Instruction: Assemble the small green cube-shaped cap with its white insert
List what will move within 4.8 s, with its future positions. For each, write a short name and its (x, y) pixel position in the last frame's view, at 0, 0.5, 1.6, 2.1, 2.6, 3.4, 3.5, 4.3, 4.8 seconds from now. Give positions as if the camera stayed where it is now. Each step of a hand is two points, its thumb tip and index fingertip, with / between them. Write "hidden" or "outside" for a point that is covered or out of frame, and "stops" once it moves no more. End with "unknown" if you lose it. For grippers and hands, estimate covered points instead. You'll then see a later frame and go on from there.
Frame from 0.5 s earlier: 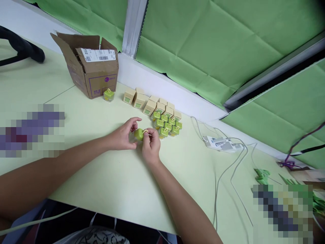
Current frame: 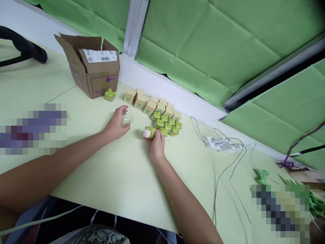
green cube-shaped cap: (150, 132) (145, 132) (143, 132) (143, 133) hidden hidden hidden (145, 133) (145, 131)
white cylindrical insert: (147, 134) (141, 134) (136, 133) (136, 134) (135, 136) (135, 135) (135, 135) (138, 135) (137, 131)
left hand: (129, 125)/(128, 107) (141, 137)/(141, 128) (138, 134)/(141, 131) (138, 135)/(141, 133) (137, 137)/(140, 134) (138, 136)/(146, 132) (137, 136)/(146, 133) (138, 137)/(146, 133) (136, 134)/(139, 129)
right hand: (155, 130)/(153, 131) (149, 130)/(148, 131) (140, 132)/(139, 127) (140, 133)/(138, 128) (139, 134)/(136, 130) (138, 134)/(138, 131) (138, 134)/(137, 131) (141, 132)/(141, 127) (149, 128)/(148, 128)

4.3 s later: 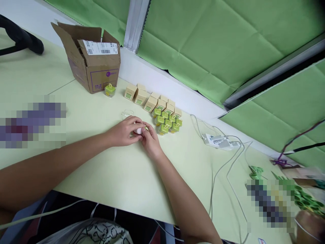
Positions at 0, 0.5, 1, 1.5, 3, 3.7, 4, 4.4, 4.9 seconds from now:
left hand: (139, 133)/(146, 129) (137, 130)/(140, 125) (131, 127)/(135, 127) (141, 134)/(144, 126) (141, 132)/(138, 129) (139, 132)/(140, 128) (138, 132)/(139, 130) stops
right hand: (142, 128)/(141, 123) (150, 125)/(149, 124) (151, 124)/(147, 126) (145, 127)/(144, 125) (145, 127)/(141, 126) (145, 127)/(144, 128) (143, 130)/(143, 127) stops

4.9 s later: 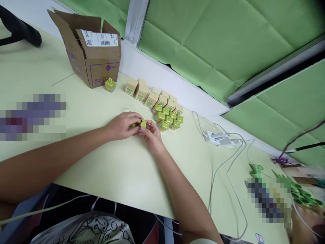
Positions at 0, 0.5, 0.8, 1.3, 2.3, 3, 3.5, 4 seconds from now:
green cube-shaped cap: (142, 124) (143, 124) (145, 124) (147, 125) (143, 129) stops
small yellow hanging loop: hidden hidden (140, 122) (139, 125) hidden hidden (133, 133) (133, 133)
left hand: (139, 126)/(140, 126) (139, 125)/(142, 126) (139, 123)/(144, 121) (137, 122)/(138, 124) (134, 130)/(133, 132) (136, 130)/(136, 130) (137, 120)/(123, 124) (136, 121)/(129, 119)
right hand: (141, 128)/(143, 123) (143, 128)/(144, 122) (147, 127)/(147, 121) (149, 125)/(150, 118) (145, 128)/(143, 121) (144, 129)/(143, 121) (150, 123)/(156, 128) (147, 126)/(155, 138)

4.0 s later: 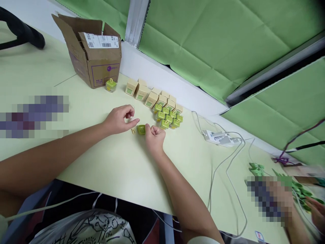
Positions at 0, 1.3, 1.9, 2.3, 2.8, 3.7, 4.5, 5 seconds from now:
small yellow hanging loop: (133, 131) hidden hidden hidden hidden hidden (138, 134) (140, 126)
left hand: (137, 120)/(129, 118) (135, 131)/(130, 131) (134, 131)/(133, 130) (134, 130)/(131, 131) (134, 132)/(127, 132) (134, 133)/(131, 135) (136, 132)/(136, 135) (139, 128)/(143, 127)
right hand: (147, 124)/(155, 136) (147, 125)/(154, 135) (145, 124)/(151, 133) (141, 127)/(144, 124) (140, 129)/(142, 124) (144, 130)/(146, 118) (140, 129)/(144, 118) (139, 130)/(142, 118)

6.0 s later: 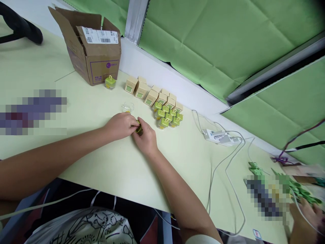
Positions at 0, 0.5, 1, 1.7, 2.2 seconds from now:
left hand: (135, 125)/(134, 131) (136, 126)/(136, 131) (135, 126)/(141, 128) (136, 124)/(142, 127) (135, 125)/(139, 129)

